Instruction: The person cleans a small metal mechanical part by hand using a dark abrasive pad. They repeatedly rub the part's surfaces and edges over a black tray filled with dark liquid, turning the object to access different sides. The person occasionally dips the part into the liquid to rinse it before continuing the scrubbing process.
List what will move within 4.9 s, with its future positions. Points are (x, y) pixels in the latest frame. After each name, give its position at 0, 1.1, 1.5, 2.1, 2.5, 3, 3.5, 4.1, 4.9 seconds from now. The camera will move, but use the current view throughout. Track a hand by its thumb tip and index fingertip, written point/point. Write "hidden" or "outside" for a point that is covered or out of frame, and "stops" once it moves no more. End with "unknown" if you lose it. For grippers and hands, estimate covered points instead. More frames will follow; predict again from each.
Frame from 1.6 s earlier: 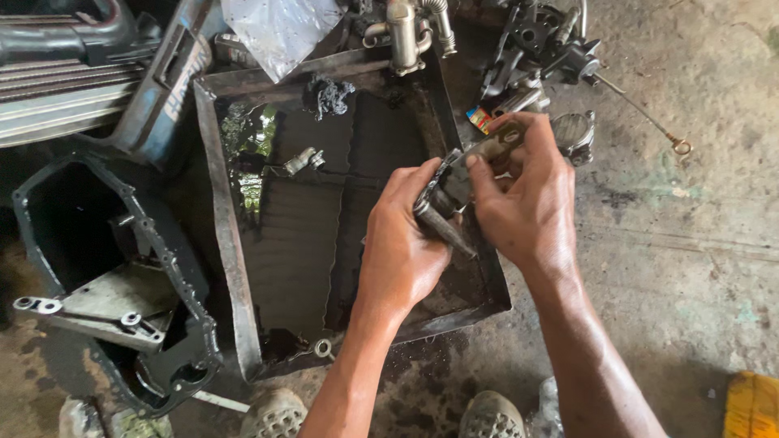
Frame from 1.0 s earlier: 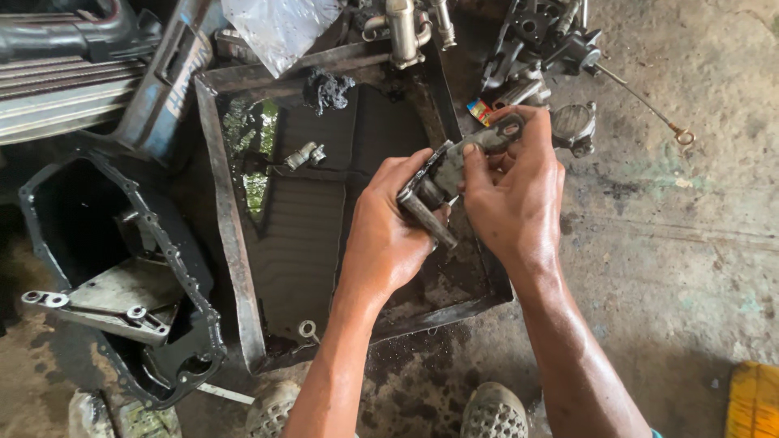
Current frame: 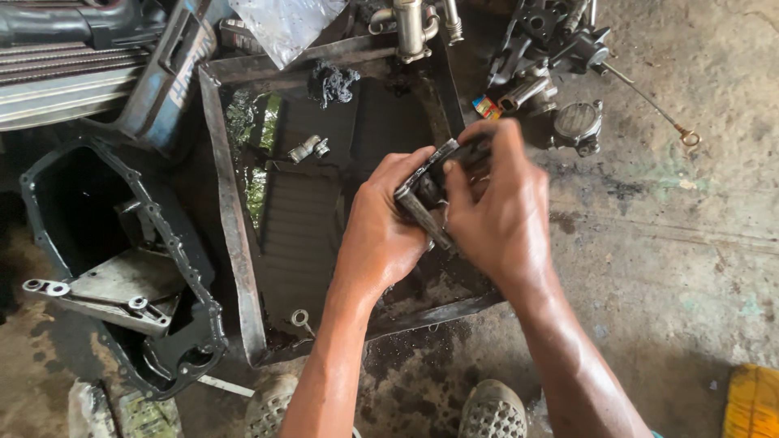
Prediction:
grimy metal engine part with bracket and pipe: (427, 191) (431, 197) (427, 199) (427, 206) (427, 208) (425, 214) (430, 213) (423, 220) (429, 223)
flat dark scraper blade with hole: (470, 153) (493, 131) (481, 135) (471, 145) (474, 149) (464, 156) (470, 156) (459, 174) (467, 169)
left hand: (449, 209)/(434, 151) (446, 215)/(434, 160) (444, 216)/(435, 162) (445, 218)/(433, 167) (446, 220)/(436, 167) (444, 228)/(436, 173) (447, 228)/(439, 173) (447, 226)/(441, 173) (445, 227)/(442, 186)
right hand: (451, 162)/(469, 137) (472, 134)/(498, 117) (469, 138)/(489, 123) (458, 150)/(480, 127) (464, 145)/(480, 131) (450, 162)/(472, 138) (458, 162)/(479, 141) (444, 183)/(464, 156) (454, 174)/(478, 153)

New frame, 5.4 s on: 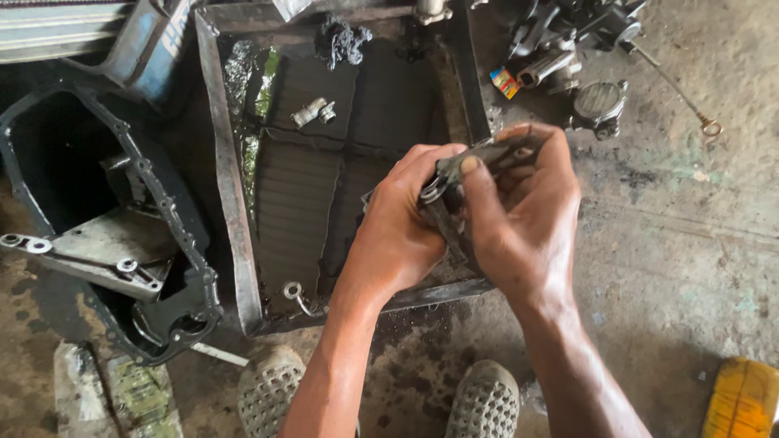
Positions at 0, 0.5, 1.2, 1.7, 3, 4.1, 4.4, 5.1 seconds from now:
flat dark scraper blade with hole: (487, 156) (487, 153) (486, 154) (483, 167) (498, 149) (545, 135) (531, 139) (526, 138)
left hand: (462, 215)/(467, 148) (458, 212)/(464, 151) (460, 213)/(464, 154) (453, 212)/(461, 147) (467, 218)/(464, 155) (458, 226)/(465, 166) (458, 228)/(465, 163) (455, 225)/(452, 138)
right hand: (473, 164)/(501, 140) (469, 160)/(500, 138) (470, 158)/(503, 135) (467, 174)/(500, 153) (483, 151)/(513, 128) (534, 142)/(558, 129) (513, 144)/(539, 124) (513, 145)/(538, 127)

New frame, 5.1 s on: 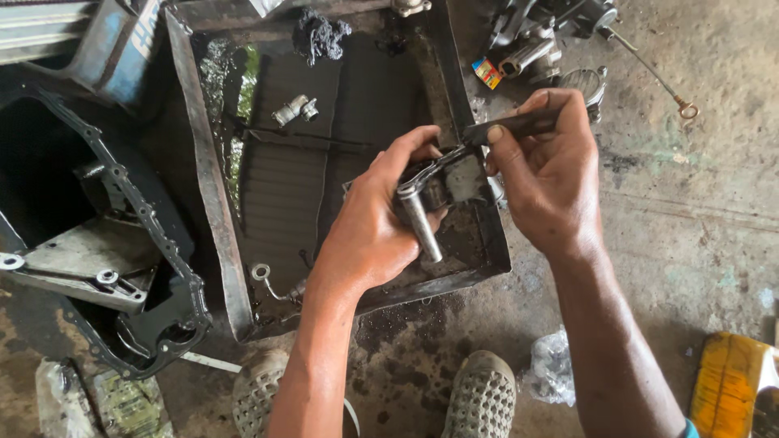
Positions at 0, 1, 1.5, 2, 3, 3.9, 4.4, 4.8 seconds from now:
flat dark scraper blade with hole: (511, 127) (509, 134) (488, 148) (488, 149) (532, 147) (495, 140) (506, 147) (513, 142)
left hand: (444, 216)/(438, 128) (446, 218)/(440, 131) (452, 214)/(439, 129) (458, 216)/(439, 130) (454, 208)/(437, 130) (459, 210)/(455, 145) (455, 203)/(446, 141) (451, 205)/(445, 140)
right hand: (499, 134)/(523, 115) (494, 140)/(523, 117) (474, 151)/(505, 132) (475, 157)/(502, 138) (516, 142)/(539, 124) (485, 149)/(505, 131) (495, 146)/(517, 124) (499, 140)/(528, 114)

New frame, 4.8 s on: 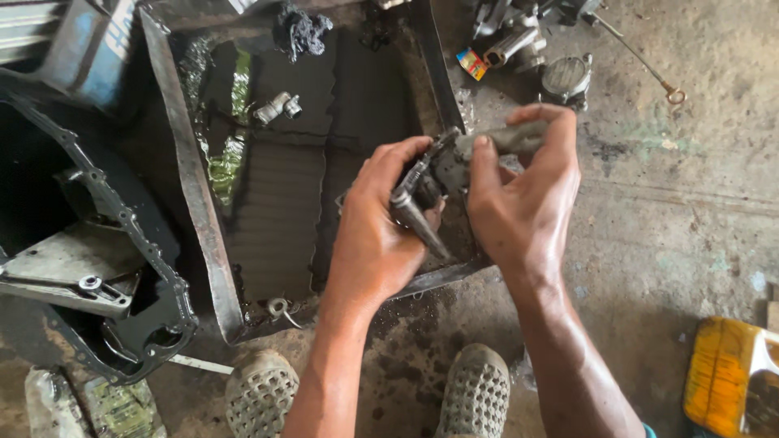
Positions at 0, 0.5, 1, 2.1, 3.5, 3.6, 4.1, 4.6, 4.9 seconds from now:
grimy metal engine part with bracket and pipe: (424, 190) (412, 179) (410, 182) (404, 191) (401, 112) (401, 114) (399, 104) (390, 104) (384, 100)
flat dark scraper blade with hole: (500, 141) (488, 145) (471, 158) (455, 160) (471, 82) (468, 72) (451, 52) (429, 45) (431, 52)
left hand: (438, 206)/(429, 141) (430, 201)/(424, 140) (428, 206)/(425, 134) (434, 202)/(427, 145) (425, 108)/(389, 50) (422, 112)/(390, 59) (416, 96)/(400, 57) (413, 103)/(390, 71) (389, 97)/(395, 65)
right hand: (485, 139)/(514, 112) (471, 150)/(494, 122) (450, 164)/(478, 137) (442, 165)/(462, 137) (478, 92)/(494, 61) (464, 75)/(468, 48) (444, 52)/(446, 33) (430, 51)/(428, 33) (421, 55)/(427, 41)

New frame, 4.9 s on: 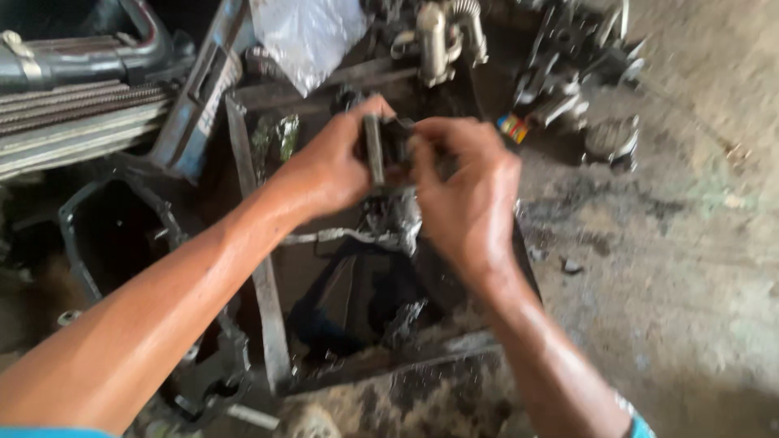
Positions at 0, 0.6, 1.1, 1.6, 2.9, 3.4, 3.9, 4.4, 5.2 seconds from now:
grimy metal engine part with bracket and pipe: (394, 176) (393, 187) (393, 188) (395, 199) (385, 205) (381, 208) (383, 211) (390, 210) (400, 214)
flat dark scraper blade with hole: (426, 140) (420, 190) (404, 200) (431, 179) (420, 187) (416, 196) (421, 203) (447, 192) (442, 194)
left hand: (399, 173)/(403, 148) (410, 196)/(393, 152) (404, 191)/(401, 160) (416, 207)/(402, 169) (408, 211)/(402, 174) (409, 211)/(402, 177) (410, 229)/(393, 177) (333, 218)/(341, 178) (382, 212)/(388, 180)
right hand: (417, 142)/(422, 131) (412, 186)/(413, 169) (395, 206)/(397, 182) (423, 178)/(418, 171) (409, 184)/(405, 187) (402, 194)/(399, 193) (413, 199)/(409, 190) (435, 186)/(435, 188) (426, 190)/(424, 194)

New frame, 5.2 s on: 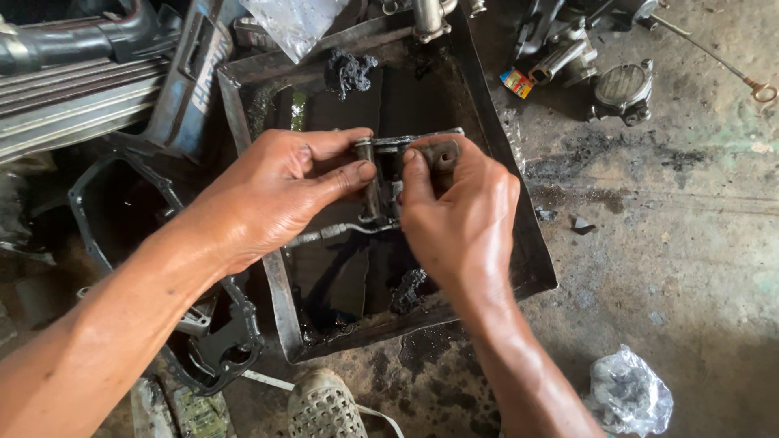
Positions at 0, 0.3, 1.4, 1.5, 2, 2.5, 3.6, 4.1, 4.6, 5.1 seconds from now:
grimy metal engine part with bracket and pipe: (387, 183) (386, 179) (388, 197) (384, 204) (399, 179) (407, 175) (396, 175) (386, 176) (371, 168) (372, 172)
flat dark scraper blade with hole: (430, 157) (426, 162) (425, 185) (421, 186) (468, 162) (426, 167) (494, 106) (450, 124) (424, 140) (424, 132)
left hand: (364, 181)/(374, 146) (362, 175)/(373, 139) (372, 191)/(377, 170) (365, 191)/(355, 157) (358, 170)/(353, 137) (380, 154)/(385, 138) (379, 151)/(384, 152) (360, 148)/(372, 155) (335, 120)/(346, 139) (345, 134)/(354, 134)
right hand: (411, 154)/(411, 158) (411, 156)/(414, 153) (410, 178)/(415, 174) (406, 183)/(411, 184) (455, 156)/(450, 144) (421, 159)/(428, 155) (488, 104)/(494, 103) (433, 120)/(439, 110) (410, 122)/(413, 111) (411, 122)/(418, 109)

